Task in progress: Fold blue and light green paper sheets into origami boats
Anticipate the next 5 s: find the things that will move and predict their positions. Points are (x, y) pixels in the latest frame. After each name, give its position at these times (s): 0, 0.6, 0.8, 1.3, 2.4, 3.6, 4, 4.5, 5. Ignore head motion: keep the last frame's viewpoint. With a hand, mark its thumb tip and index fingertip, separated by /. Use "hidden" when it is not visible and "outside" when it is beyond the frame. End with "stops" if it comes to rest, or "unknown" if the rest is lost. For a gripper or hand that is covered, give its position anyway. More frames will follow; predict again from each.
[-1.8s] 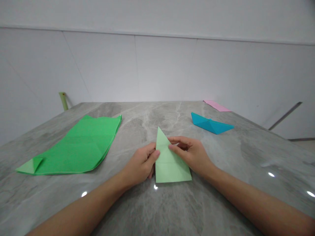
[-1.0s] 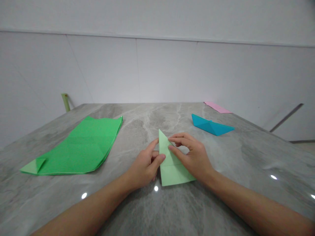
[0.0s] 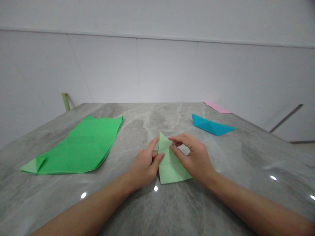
light green folded paper sheet: (171, 164) (168, 161) (168, 162) (170, 163) (164, 154) (165, 177) (166, 184) (166, 179) (168, 178)
left hand: (163, 154)/(162, 139) (159, 150)/(159, 137) (160, 151)/(161, 138) (162, 154)/(164, 144) (153, 145)/(155, 142) (162, 156)/(165, 154) (165, 164)/(165, 167) (161, 160)/(159, 138) (160, 168)/(166, 154)
right hand: (174, 146)/(168, 140) (173, 149)/(169, 146) (174, 147)/(170, 147) (175, 145)/(172, 148) (174, 146)/(173, 146) (177, 159)/(172, 157) (166, 163)/(165, 160) (168, 160)/(164, 158) (170, 159)/(164, 150)

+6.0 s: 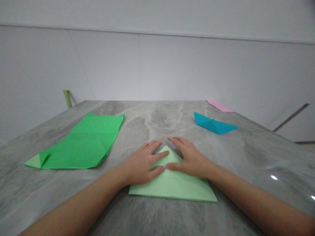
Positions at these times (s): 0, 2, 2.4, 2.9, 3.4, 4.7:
light green folded paper sheet: (169, 178) (175, 184) (174, 177) (169, 169) (167, 165) (165, 164)
left hand: (163, 169)/(169, 154) (167, 184)/(158, 192) (165, 178)/(168, 182) (163, 169)/(164, 174) (161, 167)/(163, 172) (163, 164)/(170, 162)
right hand: (167, 167)/(167, 139) (172, 148)/(174, 133) (172, 151)/(173, 133) (177, 150)/(172, 133) (178, 149)/(171, 132) (190, 165)/(189, 173)

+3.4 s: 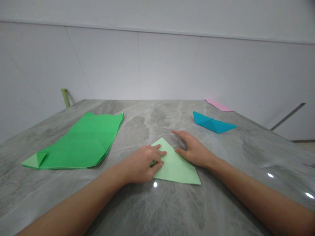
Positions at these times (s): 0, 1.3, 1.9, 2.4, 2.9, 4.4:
light green folded paper sheet: (167, 164) (165, 163) (155, 159) (159, 165) (160, 166) (162, 167)
left hand: (161, 165)/(163, 171) (163, 162)/(170, 161) (153, 149)/(155, 154) (158, 155)/(155, 158) (159, 160)/(160, 155) (153, 145)/(157, 141)
right hand: (178, 148)/(171, 131) (190, 163)/(189, 171) (176, 155)/(182, 159) (174, 155)/(178, 157) (173, 153)/(169, 152) (167, 178)/(159, 157)

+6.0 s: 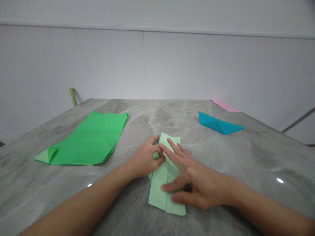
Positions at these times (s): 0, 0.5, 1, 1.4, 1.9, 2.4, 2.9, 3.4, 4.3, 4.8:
light green folded paper sheet: (166, 170) (166, 171) (166, 171) (166, 171) (166, 171) (167, 171) (165, 173) (167, 172) (166, 177) (168, 178)
left hand: (163, 158)/(165, 158) (161, 159)/(165, 162) (164, 163)/(169, 147) (166, 162)/(175, 150) (166, 173)/(172, 145) (165, 177)/(173, 145) (163, 159)/(161, 141) (164, 161)/(168, 141) (164, 169)/(166, 170) (164, 169)/(166, 170)
right hand: (176, 205)/(162, 195) (177, 226)/(162, 213) (174, 204)/(163, 195) (179, 220)/(163, 211) (175, 200)/(166, 197) (172, 183)/(168, 183) (173, 176)/(166, 178) (172, 165)/(169, 169) (174, 169)/(170, 173) (176, 163)/(176, 168)

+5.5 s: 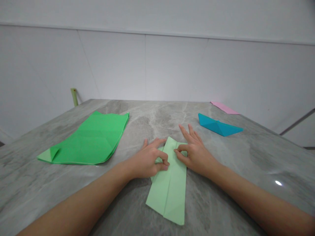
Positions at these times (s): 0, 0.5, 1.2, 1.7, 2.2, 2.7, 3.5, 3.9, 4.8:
light green folded paper sheet: (169, 178) (169, 178) (169, 179) (169, 178) (169, 179) (169, 180) (168, 179) (168, 180) (171, 169)
left hand: (165, 169)/(167, 169) (166, 168)/(166, 170) (166, 168)/(165, 169) (166, 167)/(165, 169) (166, 168)/(165, 169) (167, 170)/(166, 169) (162, 170)/(172, 157) (165, 170)/(170, 163) (168, 160)/(167, 162)
right hand: (178, 152)/(179, 156) (178, 147)/(178, 151) (181, 147)/(176, 147) (178, 161)/(175, 165) (178, 169)/(175, 173) (178, 174)/(175, 178) (176, 221)/(171, 218) (172, 205)/(166, 206) (176, 157)/(180, 129)

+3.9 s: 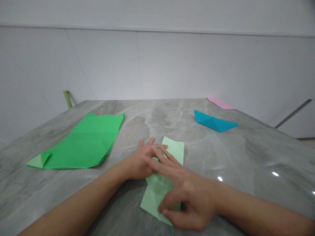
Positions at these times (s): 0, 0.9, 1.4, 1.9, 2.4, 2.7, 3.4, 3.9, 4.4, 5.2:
light green folded paper sheet: (164, 179) (166, 168) (171, 142) (164, 142) (166, 146) (166, 153) (170, 168) (164, 169) (163, 169) (162, 174)
left hand: (161, 169)/(166, 162) (164, 159)/(163, 161) (164, 159)/(167, 160) (155, 148)/(162, 147) (153, 146)/(159, 146) (159, 156)/(165, 154) (165, 172)/(171, 161) (163, 173)/(173, 149) (165, 163)/(168, 161) (166, 173)/(167, 156)
right hand: (167, 206)/(161, 207) (171, 156)/(175, 127) (183, 135)/(181, 128) (184, 135)/(183, 130) (180, 150)/(172, 151) (179, 148)/(170, 144) (176, 145)/(180, 124) (171, 158)/(168, 132) (171, 156)/(166, 147) (172, 152)/(168, 143)

